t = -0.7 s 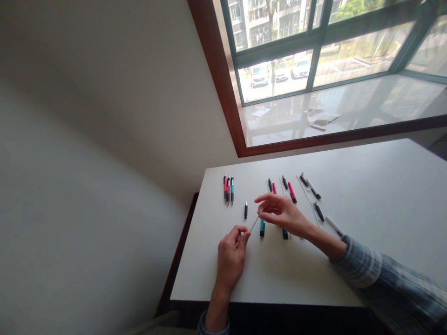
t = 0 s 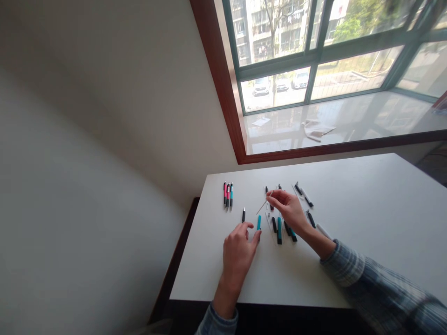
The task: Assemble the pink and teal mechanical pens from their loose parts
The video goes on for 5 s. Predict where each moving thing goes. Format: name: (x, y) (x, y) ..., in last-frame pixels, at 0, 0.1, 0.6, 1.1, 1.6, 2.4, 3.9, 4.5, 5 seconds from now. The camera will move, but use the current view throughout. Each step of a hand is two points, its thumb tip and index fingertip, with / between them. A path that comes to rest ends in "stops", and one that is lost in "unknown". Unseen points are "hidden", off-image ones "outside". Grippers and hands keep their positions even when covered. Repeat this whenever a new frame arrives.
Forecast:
teal pen barrel: (259, 224) (259, 224) (251, 204) (253, 204) (255, 205) (258, 205) (257, 204) (228, 197) (230, 199)
thin pen refill: (263, 205) (264, 204) (264, 196) (269, 186) (268, 187) (263, 191) hidden hidden hidden
left hand: (258, 230)/(254, 229) (261, 229)/(256, 226) (250, 207)/(251, 208) (252, 207)/(254, 207) (254, 209)/(256, 209) (256, 210)/(259, 210) (261, 207)/(262, 204) (227, 192)/(232, 197) (228, 191)/(235, 201)
right hand: (268, 197)/(267, 197) (269, 197)/(267, 197) (274, 191)/(271, 189) (280, 186)/(277, 183) (280, 186)/(278, 183) (268, 196)/(265, 197) (262, 204)/(262, 202) (255, 217)/(244, 217) (248, 219)/(246, 218)

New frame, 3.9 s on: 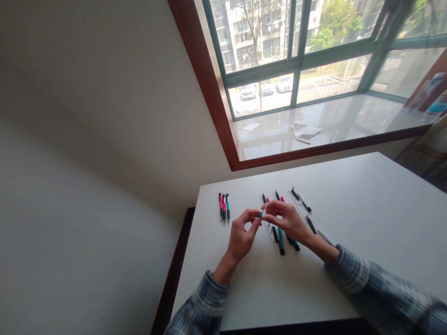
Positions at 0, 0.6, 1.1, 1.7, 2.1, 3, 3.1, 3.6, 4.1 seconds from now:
teal pen barrel: (258, 217) (228, 212) (230, 213) (229, 216) (235, 217) (247, 219) stops
thin pen refill: hidden hidden hidden (218, 206) (236, 200) (258, 207) (258, 207) (257, 210) hidden
black pen grip with silver tip: (244, 228) (244, 228) (247, 231) (246, 228) (263, 199) (266, 198) (267, 198) (264, 203) (259, 209)
left hand: (262, 219)/(263, 215) (225, 206)/(231, 210) (226, 205)/(234, 213) (225, 209)/(227, 220) (236, 208)/(241, 206) (255, 214)/(257, 216) (254, 214)/(257, 216) (256, 215)/(258, 216) (257, 216)/(259, 213)
right hand: (263, 216)/(263, 213) (256, 228)/(244, 230) (249, 231)/(247, 230) (247, 230)/(245, 229) (263, 202)/(261, 193) (271, 198)/(269, 183) (271, 199)/(268, 183) (267, 204)/(264, 192) (262, 211)/(259, 200)

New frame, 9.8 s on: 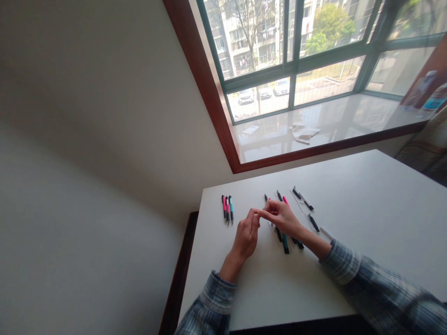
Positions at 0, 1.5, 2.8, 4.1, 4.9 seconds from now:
teal pen barrel: hidden (268, 210) (242, 210) (234, 203) (233, 205)
black pen grip with silver tip: hidden (274, 198) (251, 219) hidden (234, 218)
left hand: (258, 215)/(263, 219) (274, 235)/(274, 209) (221, 199)/(222, 198) (225, 206)/(226, 202) (227, 205)/(227, 202)
right hand: (258, 213)/(266, 217) (274, 191)/(277, 202) (251, 224)/(253, 222) (236, 213)/(239, 208) (237, 216)/(232, 210)

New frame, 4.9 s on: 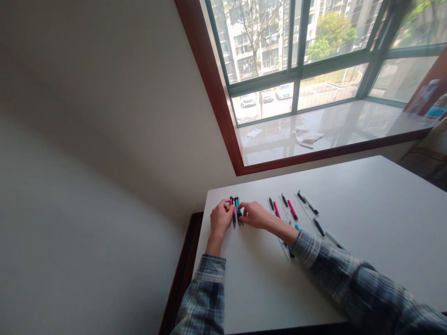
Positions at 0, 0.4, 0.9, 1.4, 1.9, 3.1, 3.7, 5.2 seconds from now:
left hand: (232, 207)/(232, 204) (231, 206)/(232, 203) (241, 204)/(244, 200) (269, 192)/(269, 192) (269, 194)/(270, 196) (269, 190)/(269, 194) (278, 195)/(275, 191) (273, 200)/(273, 195)
right hand: (243, 218)/(238, 212) (250, 213)/(245, 211) (289, 195)/(284, 196) (286, 196)/(280, 197) (328, 213)/(324, 211) (297, 204)/(295, 203) (284, 198)/(281, 195) (290, 196)/(284, 194)

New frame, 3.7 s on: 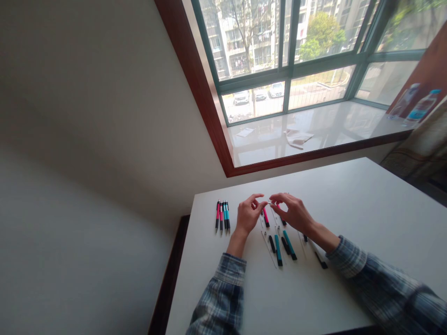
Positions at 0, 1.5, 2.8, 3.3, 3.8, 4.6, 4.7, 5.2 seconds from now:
left hand: (268, 202)/(265, 197) (263, 207)/(262, 201) (267, 214)/(264, 202) stops
right hand: (273, 205)/(270, 201) (279, 203)/(274, 201) (272, 210)/(271, 205) (271, 209)/(270, 206) (272, 207)/(269, 204) (270, 210)/(270, 211) stops

